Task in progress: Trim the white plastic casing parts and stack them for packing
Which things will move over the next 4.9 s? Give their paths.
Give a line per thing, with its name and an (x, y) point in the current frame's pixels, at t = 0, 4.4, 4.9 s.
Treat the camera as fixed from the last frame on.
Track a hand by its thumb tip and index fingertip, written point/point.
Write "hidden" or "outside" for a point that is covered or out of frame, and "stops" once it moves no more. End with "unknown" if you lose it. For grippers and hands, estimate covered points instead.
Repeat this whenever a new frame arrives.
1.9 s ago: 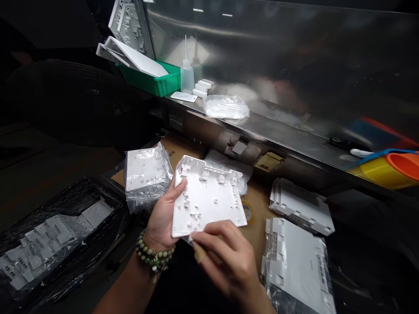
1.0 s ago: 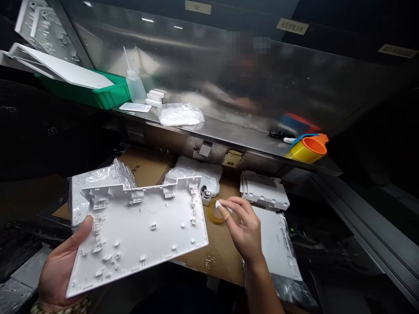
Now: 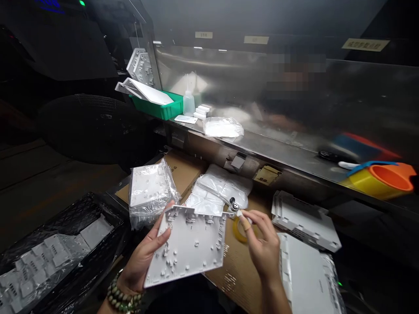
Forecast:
white plastic casing panel: (189, 243) (123, 293) (132, 285)
small white trimming tool: (241, 215) (244, 228) (244, 228)
left hand: (169, 228)/(168, 206) (115, 294)/(119, 293) (123, 286)/(127, 285)
right hand: (243, 220)/(241, 214) outside unknown

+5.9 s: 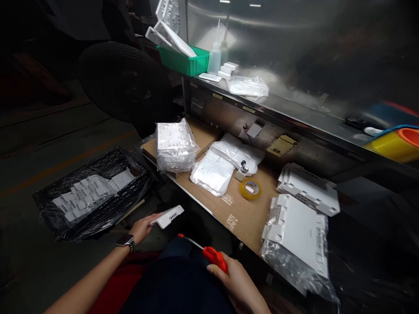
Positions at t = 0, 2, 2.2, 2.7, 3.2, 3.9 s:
white plastic casing panel: (168, 216) (210, 214) (218, 224) (255, 210) (247, 213) (191, 183)
left hand: (157, 216)/(158, 215) (201, 207)/(200, 205) (210, 206)/(210, 206) (212, 178)/(211, 177) (214, 170)/(213, 170) (217, 177)/(215, 176)
right hand: (208, 267)/(213, 270) (250, 258)/(244, 262) (255, 239)/(239, 230) (286, 230)/(278, 225) (271, 234)/(270, 232) (223, 181)/(215, 183)

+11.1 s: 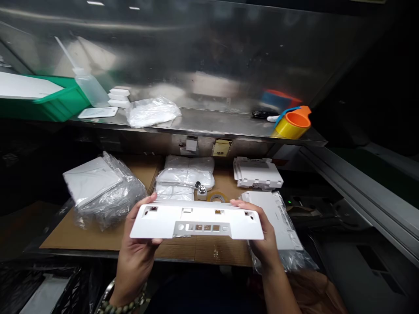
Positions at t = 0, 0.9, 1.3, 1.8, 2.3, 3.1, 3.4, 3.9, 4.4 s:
white plastic casing panel: (198, 220) (194, 206) (192, 207) (187, 212) (192, 210) (183, 222) (184, 223) (149, 224) (126, 231)
small white trimming tool: (217, 202) (217, 202) (217, 202) (217, 202) (217, 202) (217, 202) (217, 202) (217, 202) (214, 190)
left hand: (160, 231)/(150, 199) (142, 220)/(155, 198) (134, 237)/(148, 200) (132, 236)/(147, 204) unknown
right hand: (241, 220)/(240, 208) (247, 215)/(254, 194) (255, 223)/(242, 207) (253, 226)/(240, 206) (251, 218)/(240, 205) (234, 218)/(226, 206) (230, 216)/(222, 206) (222, 201)/(222, 200) (212, 193)/(212, 189)

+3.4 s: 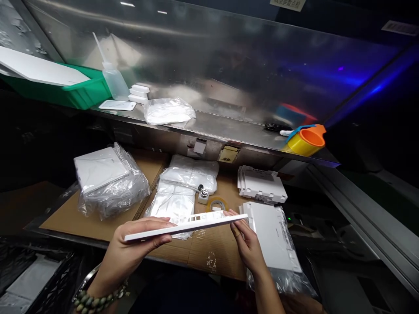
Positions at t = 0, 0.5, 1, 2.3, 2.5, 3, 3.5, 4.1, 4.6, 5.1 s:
white plastic casing panel: (187, 226) (153, 222) (128, 225) (135, 215) (135, 218) (140, 219) (141, 224) (145, 225) (130, 226) (135, 224)
small white trimming tool: (217, 208) (217, 208) (212, 195) (78, 227) (111, 212) (95, 237) (139, 205) (89, 233) (49, 256) (24, 273)
left hand: (173, 234)/(171, 229) (148, 234)/(145, 225) (119, 239)/(117, 229) (124, 241)/(130, 231) (128, 242)/(135, 232) (132, 246)/(137, 239) (132, 247)/(132, 241) (128, 240)/(129, 233) (126, 241)/(131, 234) (130, 244)/(134, 237)
right hand: (232, 225)/(225, 213) (223, 208)/(223, 207) (214, 198)/(214, 194) (145, 229)/(140, 223) (152, 220)/(146, 218) (156, 224)/(149, 223) (182, 202)/(178, 203) (184, 213)/(183, 206) (135, 239)/(127, 242) (136, 242)/(125, 245)

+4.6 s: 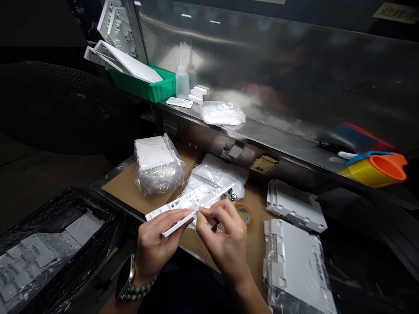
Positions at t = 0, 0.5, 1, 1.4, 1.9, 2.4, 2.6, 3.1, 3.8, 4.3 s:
white plastic casing panel: (191, 208) (195, 207) (201, 211) (207, 212) (209, 192) (206, 192) (204, 191) (175, 189) (181, 218) (202, 220)
small white trimming tool: (198, 212) (187, 221) (244, 197) (233, 205) (215, 225) (184, 228) (200, 221) (248, 206) (261, 188) (238, 194)
left hand: (186, 220)/(195, 215) (189, 223)/(196, 218) (189, 221)/(193, 216) (186, 212)/(186, 199) (189, 184)/(191, 174) (194, 179)/(191, 167) (180, 178)/(182, 169) (142, 177)/(152, 170) (144, 196)/(159, 196) (193, 211)/(184, 190)
right hand: (199, 220)/(194, 220) (200, 223)/(194, 222) (243, 201)/(242, 200) (235, 208)/(229, 206) (219, 230)/(215, 223) (192, 232)/(185, 222) (212, 224)/(207, 216) (249, 212)/(244, 205) (263, 192)/(258, 184) (241, 199)/(238, 192)

